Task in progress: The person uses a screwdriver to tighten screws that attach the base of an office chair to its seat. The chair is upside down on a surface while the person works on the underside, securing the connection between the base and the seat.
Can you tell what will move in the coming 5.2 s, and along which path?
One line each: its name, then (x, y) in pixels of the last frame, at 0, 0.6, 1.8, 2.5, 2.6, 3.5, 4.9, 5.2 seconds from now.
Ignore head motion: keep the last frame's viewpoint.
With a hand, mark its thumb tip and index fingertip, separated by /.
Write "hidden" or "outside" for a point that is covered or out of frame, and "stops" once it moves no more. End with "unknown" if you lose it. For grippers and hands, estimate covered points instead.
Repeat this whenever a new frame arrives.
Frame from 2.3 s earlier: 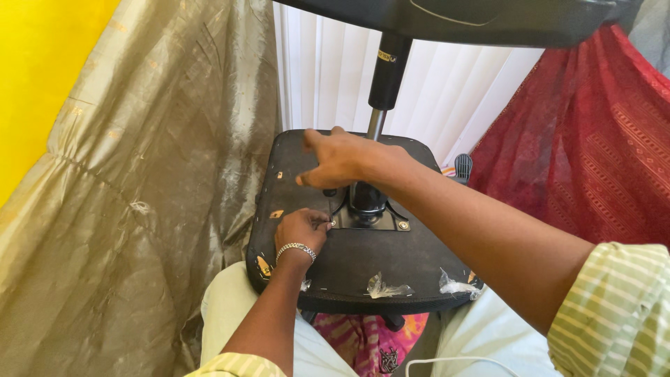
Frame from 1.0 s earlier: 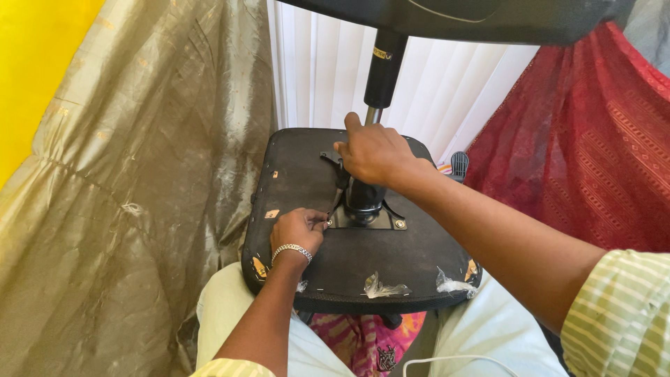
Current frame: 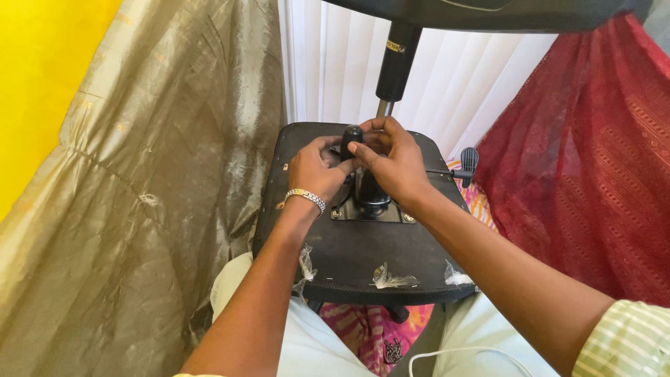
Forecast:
right hand: (352, 146)/(363, 130) (350, 149)/(354, 128) (351, 149)/(345, 129) (358, 149)/(349, 125) (348, 154)/(344, 126) (366, 139)/(354, 116) (350, 146)/(348, 123) (356, 143)/(344, 117)

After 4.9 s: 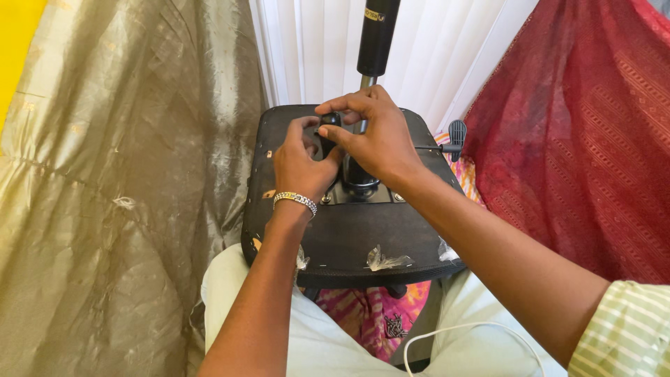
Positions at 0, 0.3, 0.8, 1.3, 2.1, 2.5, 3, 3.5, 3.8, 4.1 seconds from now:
left hand: (343, 148)/(315, 128) (341, 140)/(314, 137) (343, 140)/(320, 132) (339, 138)/(316, 137) (341, 133)/(322, 110) (329, 136)/(310, 121) (337, 141)/(309, 136) (328, 126)/(316, 129) (318, 145)/(313, 140) (287, 188)/(291, 168)

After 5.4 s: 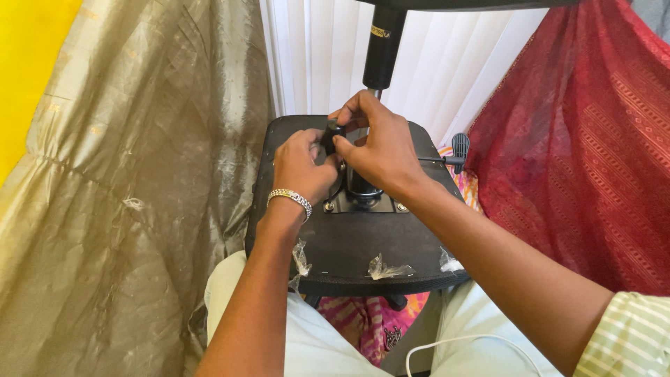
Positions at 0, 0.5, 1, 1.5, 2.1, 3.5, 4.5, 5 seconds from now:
black-handled screwdriver: (332, 145) (333, 144) (333, 157) (343, 164) (342, 166) (339, 161) stops
left hand: (338, 155)/(324, 141) (337, 150)/(325, 143) (342, 172)/(324, 158) (325, 207)/(323, 203) (330, 212)/(329, 204) stops
right hand: (338, 137)/(345, 119) (326, 143)/(330, 123) (336, 137)/(339, 127) (340, 133)/(343, 115) (353, 95)/(342, 134) (337, 112)/(330, 128) (356, 100)/(345, 128) (340, 120)/(357, 114)

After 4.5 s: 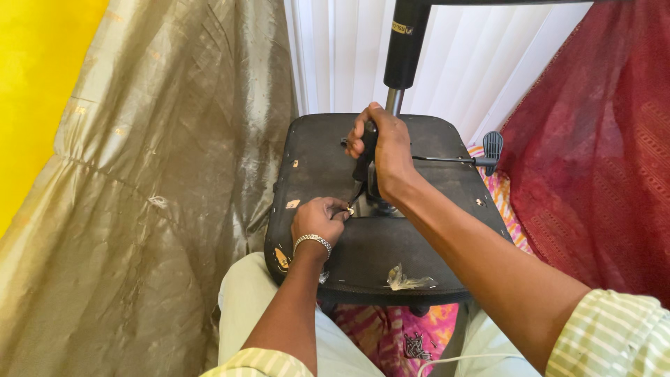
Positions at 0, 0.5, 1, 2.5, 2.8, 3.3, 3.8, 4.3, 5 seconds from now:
black-handled screwdriver: (362, 165) (360, 162) (359, 168) (416, 189) (394, 179) (386, 216) (372, 210) (371, 200) (390, 169)
metal screw with washer: (351, 210) (350, 210) (349, 208) (349, 208) (348, 211) (346, 207) (348, 210) (342, 198) (358, 169)
left hand: (346, 214)/(345, 206) (345, 215)/(343, 205) (344, 215)/(342, 206) (347, 212)/(345, 195) (354, 218)/(338, 207) (347, 208)/(341, 202) (340, 199)/(334, 201) (338, 191)/(333, 197) (354, 167)/(358, 179)
right hand: (373, 100)/(362, 130) (356, 122)/(374, 115) (350, 127)/(360, 128) (389, 141)/(385, 134) (383, 192)/(378, 194) (379, 226)/(378, 219) (361, 220)/(358, 201) (362, 205)/(364, 202) (367, 176)/(369, 168)

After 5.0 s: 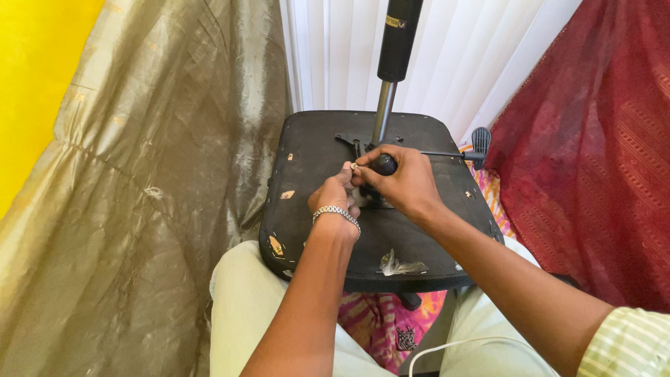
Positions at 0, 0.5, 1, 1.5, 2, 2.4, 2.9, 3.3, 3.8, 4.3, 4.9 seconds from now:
black-handled screwdriver: (383, 165) (401, 150) (390, 159) (422, 166) (439, 161) (443, 161) (438, 162) stops
metal screw with washer: (353, 165) (364, 155) (357, 185) (352, 215) hidden hidden hidden hidden hidden hidden hidden
left hand: (349, 164)/(353, 175) (337, 165)/(358, 161) (345, 170)/(366, 145) (346, 199)/(354, 191) (396, 202)/(396, 193) (409, 204)/(410, 198) stops
right hand: (362, 172)/(363, 164) (373, 152)/(372, 147) (364, 175)/(362, 171) (416, 134)/(414, 120) (439, 137)/(442, 126) (442, 138)/(445, 129) (437, 138)/(438, 126) (437, 128)/(446, 102) (434, 134)/(458, 116) (436, 137)/(455, 120) (438, 134)/(450, 119)

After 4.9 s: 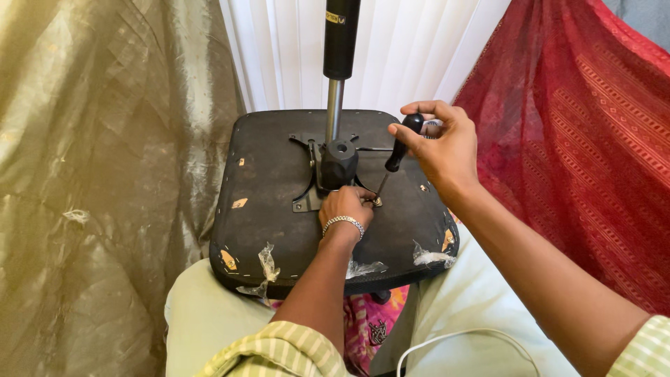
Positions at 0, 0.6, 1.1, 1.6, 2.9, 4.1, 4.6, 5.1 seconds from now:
black-handled screwdriver: (396, 157) (397, 161) (388, 161) (395, 162) (393, 156) (374, 151) (373, 134) (384, 108)
metal screw with washer: (378, 201) (375, 201) (370, 200) (363, 185) (341, 123) (341, 123) (341, 123) (341, 90)
left hand: (370, 203)/(372, 196) (370, 202)/(373, 195) (368, 206)/(371, 199) (367, 204)/(372, 194) (347, 189)/(348, 193) (338, 184)/(333, 189) (338, 166)/(340, 156) (355, 152)/(353, 148)
right hand: (394, 130)/(406, 114) (400, 131)/(407, 117) (388, 133)/(385, 119) (409, 142)/(407, 137) (400, 130)/(404, 123) (375, 154)/(378, 138) (377, 133)/(378, 117) (389, 105)/(392, 89)

